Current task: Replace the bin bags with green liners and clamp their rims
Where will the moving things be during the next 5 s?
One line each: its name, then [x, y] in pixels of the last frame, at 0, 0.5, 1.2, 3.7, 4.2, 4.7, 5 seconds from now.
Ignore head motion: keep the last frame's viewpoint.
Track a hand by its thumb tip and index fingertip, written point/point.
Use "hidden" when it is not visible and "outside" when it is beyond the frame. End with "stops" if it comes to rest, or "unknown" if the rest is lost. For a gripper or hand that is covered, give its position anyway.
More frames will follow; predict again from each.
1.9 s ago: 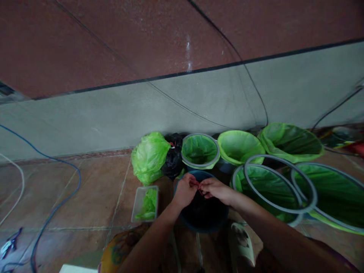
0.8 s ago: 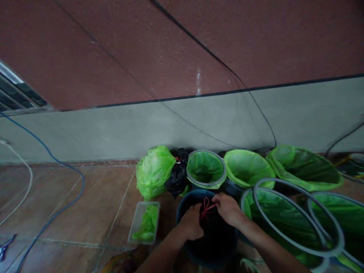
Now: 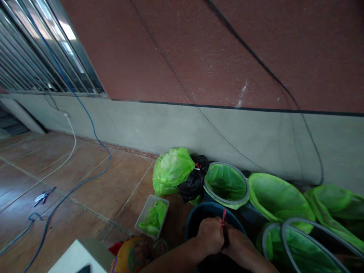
black trash bag with red drawstring: [221, 254] [221, 251] [197, 175] [178, 159] stops
left hand: [222, 230]/[224, 231] [235, 234]/[232, 216] [166, 175]/[180, 183] [158, 172]/[150, 168] [152, 180]/[144, 177] [162, 209]/[162, 205] [161, 201]/[162, 200]
right hand: [221, 249]/[214, 231] [227, 232]/[220, 235] [205, 148]/[205, 151] unknown

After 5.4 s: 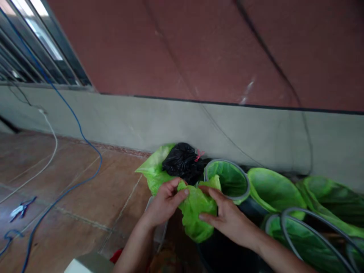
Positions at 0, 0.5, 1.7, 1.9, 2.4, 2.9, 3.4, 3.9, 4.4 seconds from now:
left hand: [189, 190]/[186, 193] [213, 249]/[201, 238] unknown
right hand: [204, 214]/[201, 195] outside unknown

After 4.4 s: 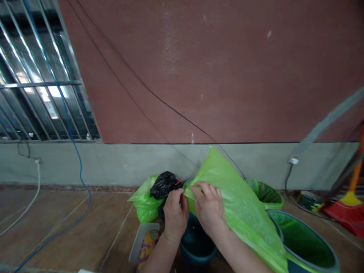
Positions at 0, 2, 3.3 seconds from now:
green plastic bin liner: [239, 209] [207, 194] [199, 206]
left hand: [183, 197]/[185, 192] [150, 195]/[152, 190] [174, 212]/[177, 198]
right hand: [197, 197]/[190, 187] [260, 215]/[261, 211] [215, 213]/[205, 203]

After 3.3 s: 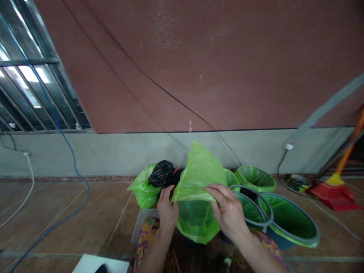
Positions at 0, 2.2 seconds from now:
green plastic bin liner: [198, 193] [202, 205]
left hand: [173, 200]/[176, 187] [153, 204]/[155, 195]
right hand: [215, 200]/[204, 191] [257, 213]/[252, 205]

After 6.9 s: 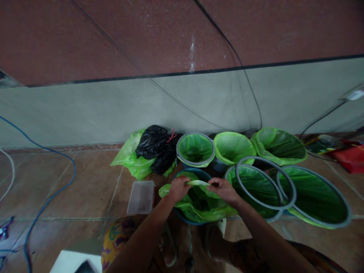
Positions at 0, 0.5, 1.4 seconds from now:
left hand: [189, 186]/[190, 187] [186, 176]/[187, 180] unknown
right hand: [207, 187]/[208, 187] [209, 178]/[208, 180] [215, 179]/[212, 182]

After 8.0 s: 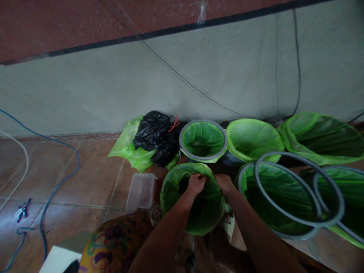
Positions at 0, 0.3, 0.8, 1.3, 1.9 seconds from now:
left hand: [204, 178]/[207, 182] [198, 173]/[198, 177] [190, 167]/[191, 166] [178, 172]/[172, 155] [169, 166]/[167, 163]
right hand: [214, 177]/[212, 180] [214, 166]/[210, 164] [204, 171]/[203, 169] [210, 178]/[211, 180] [197, 183]/[197, 173]

